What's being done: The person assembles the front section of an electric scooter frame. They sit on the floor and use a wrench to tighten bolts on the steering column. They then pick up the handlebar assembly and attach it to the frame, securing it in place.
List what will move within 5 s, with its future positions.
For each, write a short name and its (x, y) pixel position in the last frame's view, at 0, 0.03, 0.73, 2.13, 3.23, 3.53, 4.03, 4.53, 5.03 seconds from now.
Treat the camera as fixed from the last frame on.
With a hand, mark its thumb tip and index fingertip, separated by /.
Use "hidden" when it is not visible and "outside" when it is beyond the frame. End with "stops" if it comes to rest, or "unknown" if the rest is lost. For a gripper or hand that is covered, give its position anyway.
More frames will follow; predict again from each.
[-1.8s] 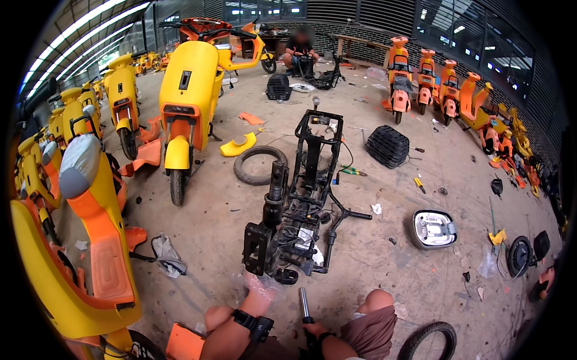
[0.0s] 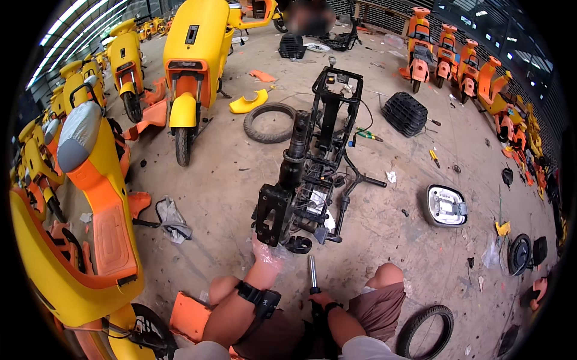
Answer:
chrome and black fork shock tube: (314, 281) (313, 280) (315, 279) (302, 270) (297, 272) (298, 270) (299, 266) (300, 265) (291, 262)
black steering column and fork assembly: (283, 196) (283, 195) (286, 194) (290, 190) (285, 187) (284, 186) (287, 174) (284, 172) (267, 170)
right hand: (307, 299)/(311, 300) (307, 299)/(311, 299) (307, 296)/(311, 298) (294, 281)/(299, 275) (290, 282)/(294, 276) (290, 279)/(293, 273) (290, 275)/(293, 268) (292, 278)/(291, 270) (284, 270)/(291, 264)

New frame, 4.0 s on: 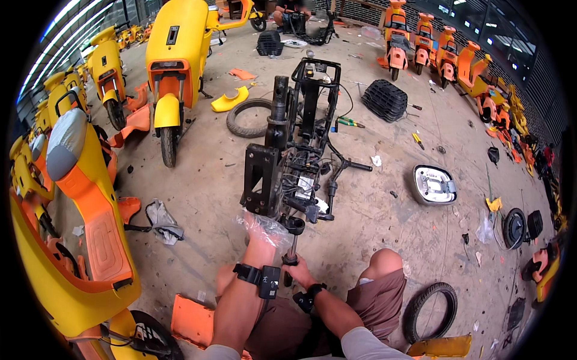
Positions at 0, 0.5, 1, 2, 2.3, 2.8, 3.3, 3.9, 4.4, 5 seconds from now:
black steering column and fork assembly: (270, 162) (267, 159) (250, 159) (259, 170) (265, 169) (270, 175) (262, 168) (266, 181) (258, 183) (261, 195)
left hand: (250, 200)/(266, 191) (251, 196)/(266, 192) (247, 200)/(261, 193) (257, 205)/(274, 205) (253, 202)/(269, 200) (258, 200)/(271, 196) (251, 199)/(265, 195) (254, 213)/(268, 207) (253, 209)/(270, 206) (252, 217)/(267, 214)

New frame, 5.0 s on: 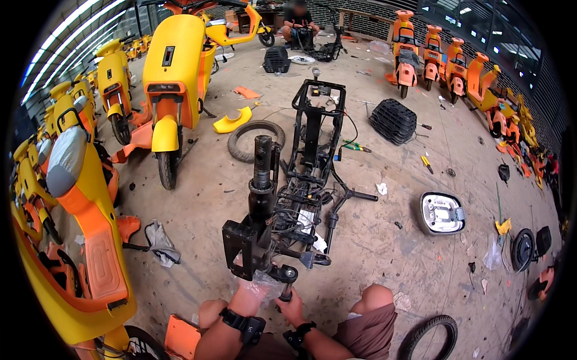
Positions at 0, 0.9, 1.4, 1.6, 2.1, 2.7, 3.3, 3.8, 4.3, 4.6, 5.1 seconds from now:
black steering column and fork assembly: (255, 230) (277, 218) (278, 219) (275, 221) (272, 221) (274, 216) (277, 217) (276, 219) (275, 219) (269, 224) (272, 219)
left hand: (245, 253)/(261, 250) (250, 248)/(265, 242) stops
right hand: (276, 297)/(285, 294) (277, 295)/(284, 290) (275, 309)/(282, 292) (273, 309)/(280, 292) (272, 309)/(280, 292) (273, 307)/(282, 292) (273, 299)/(289, 284) (274, 305)/(285, 292) (272, 307)/(281, 296) (274, 306)/(280, 296) (275, 297)/(280, 292)

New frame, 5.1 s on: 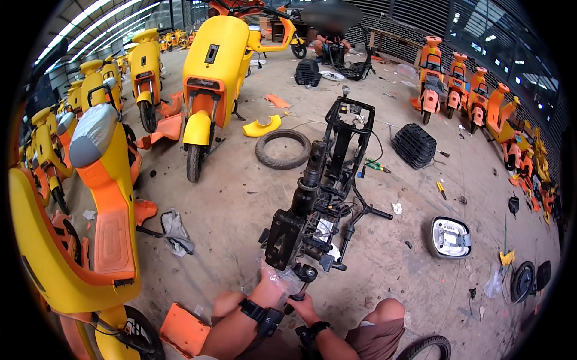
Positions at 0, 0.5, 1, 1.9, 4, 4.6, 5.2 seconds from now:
black steering column and fork assembly: (294, 223) (299, 213) (295, 219) (275, 225) (292, 225) stops
left hand: (273, 244)/(286, 241) (272, 240)/(287, 236) (270, 248)/(284, 249) (252, 264)/(268, 268) (135, 308)/(144, 301) outside outside

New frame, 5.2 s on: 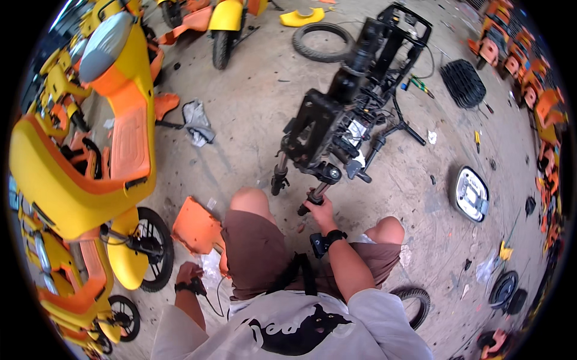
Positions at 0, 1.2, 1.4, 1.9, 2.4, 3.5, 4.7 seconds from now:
black steering column and fork assembly: (327, 112) (327, 112) (327, 112) (327, 112) (327, 112) (323, 113) (293, 108)
left hand: (193, 263)/(196, 265) (229, 213)/(236, 216) (232, 214)/(239, 218) (231, 212)/(239, 216) (231, 212)/(239, 215) (289, 189)/(279, 176) (269, 184)/(272, 171)

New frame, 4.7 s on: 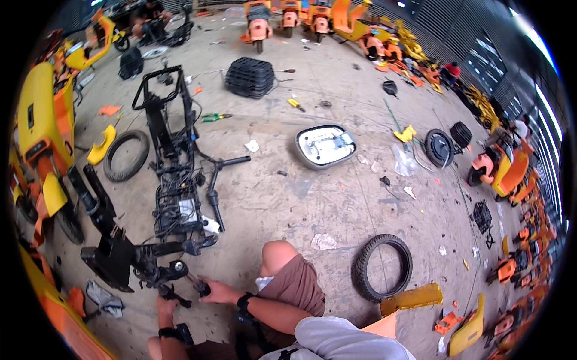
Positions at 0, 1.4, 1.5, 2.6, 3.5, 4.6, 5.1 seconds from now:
black steering column and fork assembly: (114, 249) (108, 239) (110, 239) (114, 244) (113, 244) (125, 248) (126, 248)
left hand: (177, 303)/(170, 292) (171, 290)/(166, 284) (171, 290)/(166, 284) (170, 284)/(164, 287) (170, 285)/(163, 282) (177, 290)/(169, 290) (177, 290)/(170, 290)

